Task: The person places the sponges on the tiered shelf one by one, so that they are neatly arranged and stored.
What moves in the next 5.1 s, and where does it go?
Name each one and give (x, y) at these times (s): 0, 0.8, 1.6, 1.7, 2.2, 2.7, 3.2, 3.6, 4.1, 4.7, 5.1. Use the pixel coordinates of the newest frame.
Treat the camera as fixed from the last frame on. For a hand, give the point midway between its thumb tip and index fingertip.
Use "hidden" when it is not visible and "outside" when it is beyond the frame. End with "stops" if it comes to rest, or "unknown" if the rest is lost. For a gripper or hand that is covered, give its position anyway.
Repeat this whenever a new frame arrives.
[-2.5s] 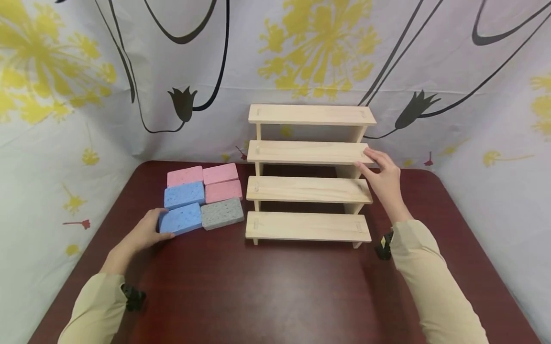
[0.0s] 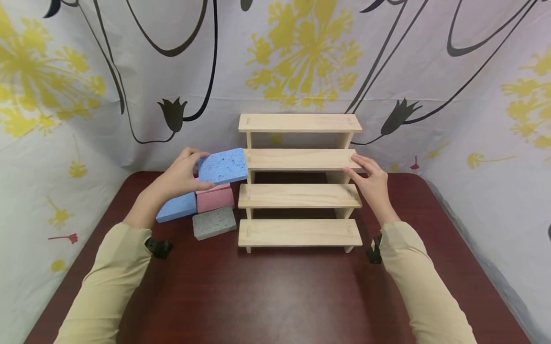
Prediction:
blue sponge: (223, 167) (275, 147) (309, 122) (313, 118) (321, 115) stops
left hand: (216, 169) (268, 147) (303, 121) (307, 117) (316, 113) (315, 117) (313, 112) (295, 111) (265, 118) (223, 150) (215, 181)

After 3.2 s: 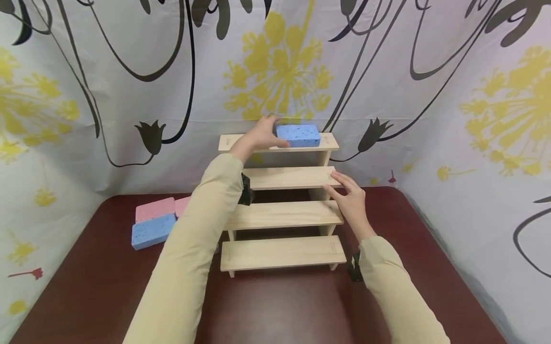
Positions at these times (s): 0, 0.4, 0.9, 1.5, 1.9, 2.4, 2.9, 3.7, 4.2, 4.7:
gray sponge: (189, 248) (189, 248) (189, 248) (189, 248) (189, 248) (189, 248) (183, 248) (184, 250) (177, 251) (171, 238)
left hand: (290, 130) (273, 130) (243, 137) (202, 169) (194, 201) (190, 229) (191, 247) (189, 247) (181, 246) (176, 235)

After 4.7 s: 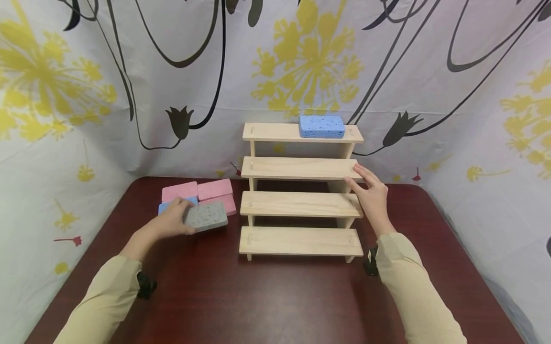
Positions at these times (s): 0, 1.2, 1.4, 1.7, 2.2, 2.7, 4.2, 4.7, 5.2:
gray sponge: (207, 217) (214, 179) (217, 176) (226, 170) (242, 159) (261, 134) (274, 127) stops
left hand: (200, 218) (206, 184) (209, 180) (218, 174) (234, 162) (254, 134) (258, 128) (223, 158) (199, 194)

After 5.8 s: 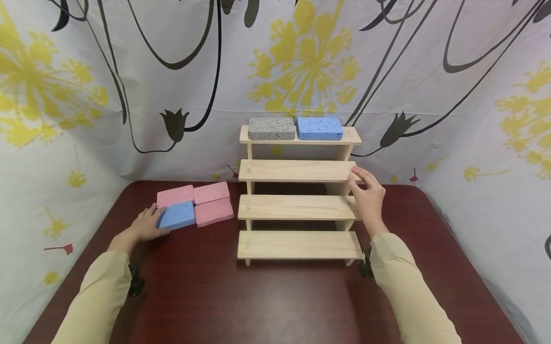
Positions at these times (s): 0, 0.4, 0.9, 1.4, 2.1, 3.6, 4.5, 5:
blue sponge: (176, 216) (176, 218) (169, 223) (167, 216) (181, 192) (238, 164) (304, 167) (323, 166)
left hand: (173, 219) (168, 223) (162, 231) (160, 223) (174, 200) (228, 168) (295, 165) (314, 164)

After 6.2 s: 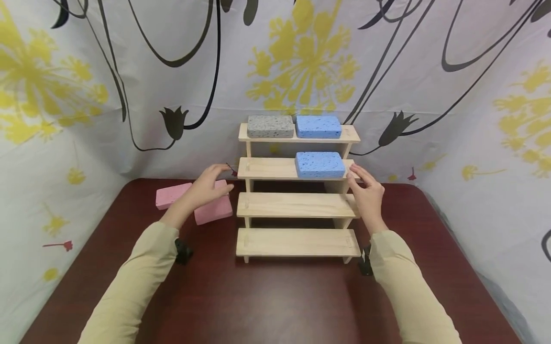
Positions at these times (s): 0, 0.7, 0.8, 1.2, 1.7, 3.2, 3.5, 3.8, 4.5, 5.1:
pink sponge: (214, 210) (214, 210) (213, 211) (211, 214) (206, 208) (226, 167) (249, 165) (266, 168) (271, 168) (270, 170)
left hand: (236, 178) (211, 214) (210, 216) (205, 217) (201, 211) (220, 171) (244, 169) (260, 169) (266, 169) (219, 183)

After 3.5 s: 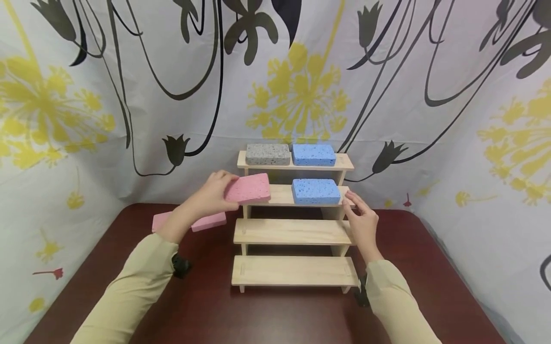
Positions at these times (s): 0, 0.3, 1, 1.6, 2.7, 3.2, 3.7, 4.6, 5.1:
pink sponge: (247, 188) (263, 190) (268, 191) stops
pink sponge: (162, 222) (162, 222) (162, 222) (162, 222) (162, 222) hidden hidden (165, 219) (179, 218)
left hand: (242, 192) (258, 191) (264, 192) (217, 205) (172, 226) unknown

